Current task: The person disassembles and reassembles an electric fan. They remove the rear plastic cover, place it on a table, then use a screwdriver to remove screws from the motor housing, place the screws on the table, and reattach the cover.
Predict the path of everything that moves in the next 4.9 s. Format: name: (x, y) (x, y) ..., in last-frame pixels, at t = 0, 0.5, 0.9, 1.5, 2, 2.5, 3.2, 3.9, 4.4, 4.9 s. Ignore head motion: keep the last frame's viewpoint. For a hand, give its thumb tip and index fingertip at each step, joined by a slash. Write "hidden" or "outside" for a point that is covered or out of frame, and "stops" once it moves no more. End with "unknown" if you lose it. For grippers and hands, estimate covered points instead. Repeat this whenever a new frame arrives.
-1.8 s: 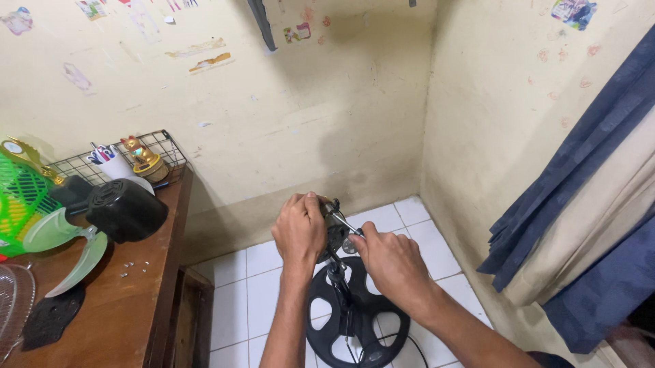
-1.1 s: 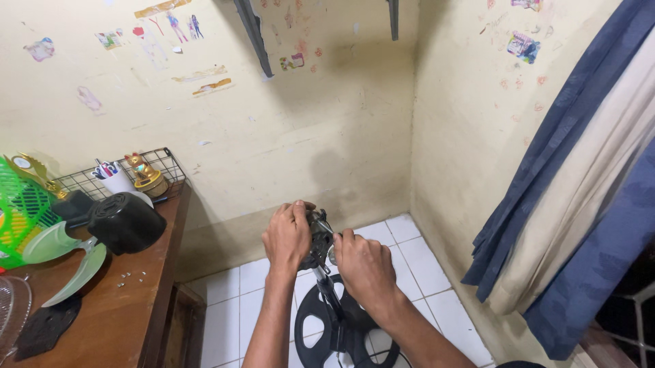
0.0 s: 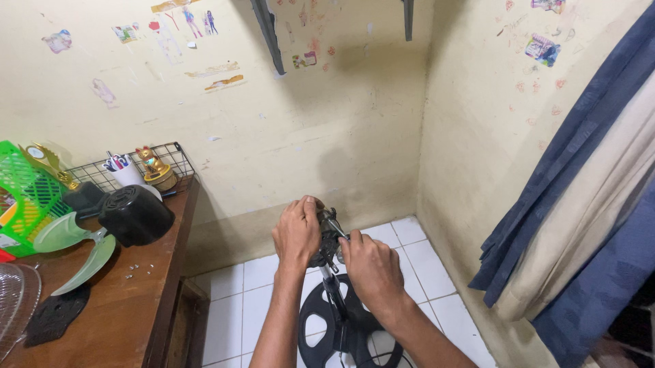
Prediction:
right hand: (341, 241)/(354, 248) (339, 235)/(358, 239) (339, 247)/(346, 241) (339, 243)/(351, 245) (339, 234)/(354, 242) (337, 245)/(348, 240) (339, 249)/(344, 239) (339, 247)/(347, 238) (340, 241)/(353, 245) (342, 234)/(355, 241)

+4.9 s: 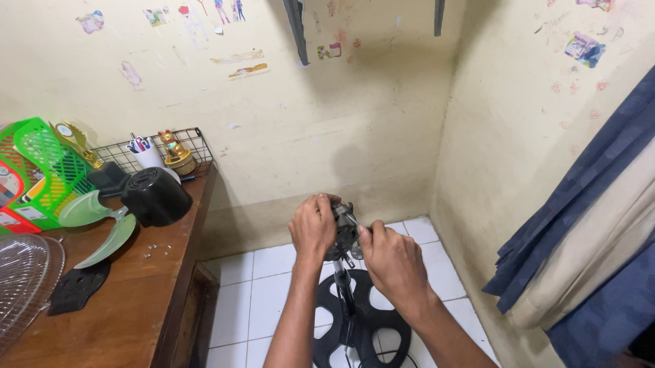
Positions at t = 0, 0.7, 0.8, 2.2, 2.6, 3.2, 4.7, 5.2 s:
right hand: (361, 230)/(374, 238) (356, 234)/(368, 234) (361, 232)/(373, 240) (362, 234)/(373, 241) (361, 242)/(370, 239) (362, 237)/(368, 234) (358, 251)/(358, 235) (365, 244)/(368, 233)

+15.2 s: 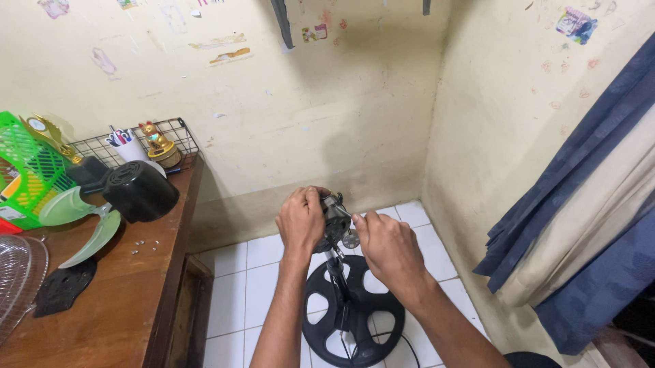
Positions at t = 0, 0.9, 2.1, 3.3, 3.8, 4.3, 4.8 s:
right hand: (354, 219)/(366, 225) (349, 233)/(356, 225) (350, 232)/(359, 228) (353, 229)/(364, 235) (354, 228)/(366, 235) (349, 238)/(360, 230) (351, 236)/(358, 227)

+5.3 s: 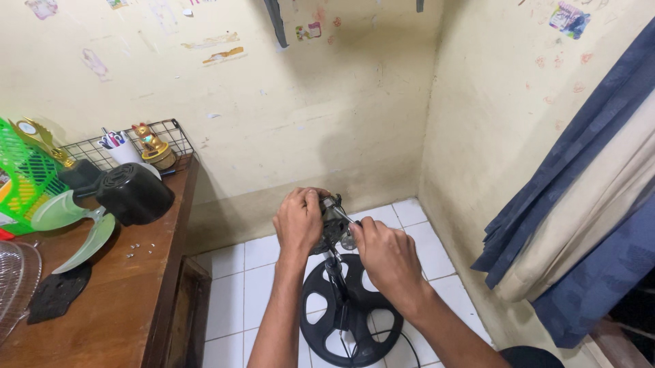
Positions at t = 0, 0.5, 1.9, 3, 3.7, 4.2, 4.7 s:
black-handled screwdriver: (354, 223) (351, 222) (350, 221) (380, 275) (380, 325) (363, 329) (379, 310)
small metal screw: hidden hidden hidden (330, 262) (351, 327) (341, 326) (319, 307)
left hand: (309, 191)/(325, 196) (314, 190)/(324, 195) (320, 193)/(321, 193) (329, 269)/(327, 261) (350, 331)/(346, 318) (338, 336)/(341, 327) (317, 305)/(320, 302)
right hand: (351, 228)/(364, 234) (351, 227)/(362, 232) (346, 233)/(350, 217) (386, 280)/(372, 267) (382, 330)/(368, 318) (368, 329)/(352, 323) (376, 316)/(367, 306)

